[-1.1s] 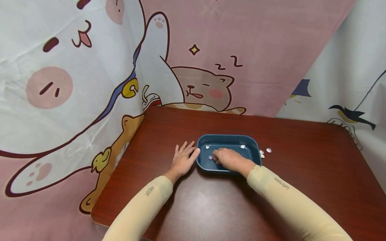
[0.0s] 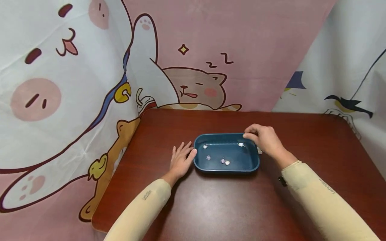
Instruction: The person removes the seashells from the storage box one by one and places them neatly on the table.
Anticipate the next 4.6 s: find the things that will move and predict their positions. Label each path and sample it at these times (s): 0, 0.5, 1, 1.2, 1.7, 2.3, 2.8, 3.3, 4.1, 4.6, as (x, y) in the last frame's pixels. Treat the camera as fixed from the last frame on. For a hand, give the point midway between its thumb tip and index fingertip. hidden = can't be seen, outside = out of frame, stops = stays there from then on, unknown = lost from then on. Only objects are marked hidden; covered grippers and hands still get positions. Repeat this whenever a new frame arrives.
small pale lilac seashell: (244, 135) hidden hidden hidden hidden hidden hidden hidden hidden (236, 128)
right hand: (249, 135) (262, 143) (261, 146) (260, 146) (258, 147) (255, 143) (256, 140) (243, 132) (240, 127) (241, 121)

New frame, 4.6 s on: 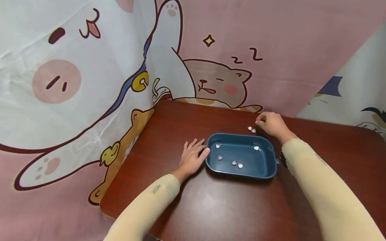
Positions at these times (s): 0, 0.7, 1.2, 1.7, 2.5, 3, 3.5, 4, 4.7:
small white seashell: (278, 161) (281, 158) (267, 137) (257, 134) stops
small purple-white seashell: hidden hidden hidden (279, 140) (262, 133) (267, 135) (261, 133) (260, 133) hidden
right hand: (262, 124) (286, 158) (274, 139) (286, 133) (267, 135) (270, 138) (267, 135) (266, 133) (249, 127)

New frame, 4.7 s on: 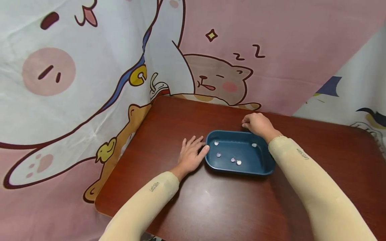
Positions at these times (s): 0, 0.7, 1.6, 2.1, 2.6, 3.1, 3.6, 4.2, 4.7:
blue storage box: (239, 153) (239, 153) (239, 153) (243, 163) (240, 166) stops
small purple seashell: (233, 160) (233, 160) (233, 164) (234, 173) (288, 138) (279, 141) (277, 140) stops
right hand: (248, 125) (230, 144) (238, 166) (239, 175) (292, 140) (285, 140) (283, 140) (278, 140) (291, 116)

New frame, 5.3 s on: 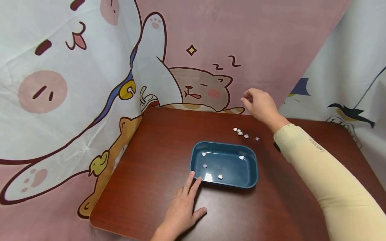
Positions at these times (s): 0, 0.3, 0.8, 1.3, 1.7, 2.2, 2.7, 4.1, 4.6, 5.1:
blue storage box: (224, 165) (224, 165) (221, 161) (221, 159) stops
small purple seashell: (205, 165) (205, 165) (205, 165) (205, 165) (205, 165) (203, 169) (206, 165) (226, 156) (228, 144) (220, 146)
right hand: (248, 100) (237, 113) (219, 156) (220, 162) (205, 167) (205, 175) (205, 166) (227, 159) (228, 147) (221, 148)

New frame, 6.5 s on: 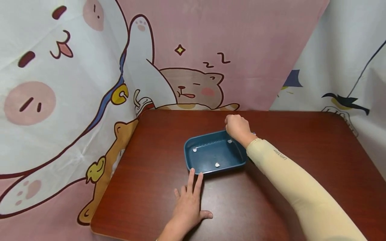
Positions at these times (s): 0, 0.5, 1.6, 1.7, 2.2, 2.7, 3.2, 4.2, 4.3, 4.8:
right hand: (232, 125) (237, 123) (236, 124) (236, 124) (236, 122) (237, 124) (236, 124) (263, 136) (268, 135) (280, 130)

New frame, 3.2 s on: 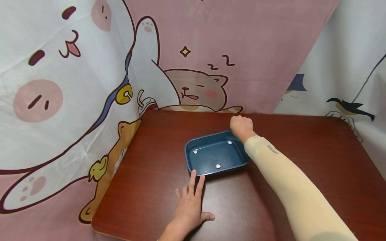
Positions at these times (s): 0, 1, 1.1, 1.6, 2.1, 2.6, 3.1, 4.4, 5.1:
right hand: (240, 126) (267, 139) (271, 138) (283, 134) (282, 109) (268, 104) (265, 108) (253, 119) (254, 133)

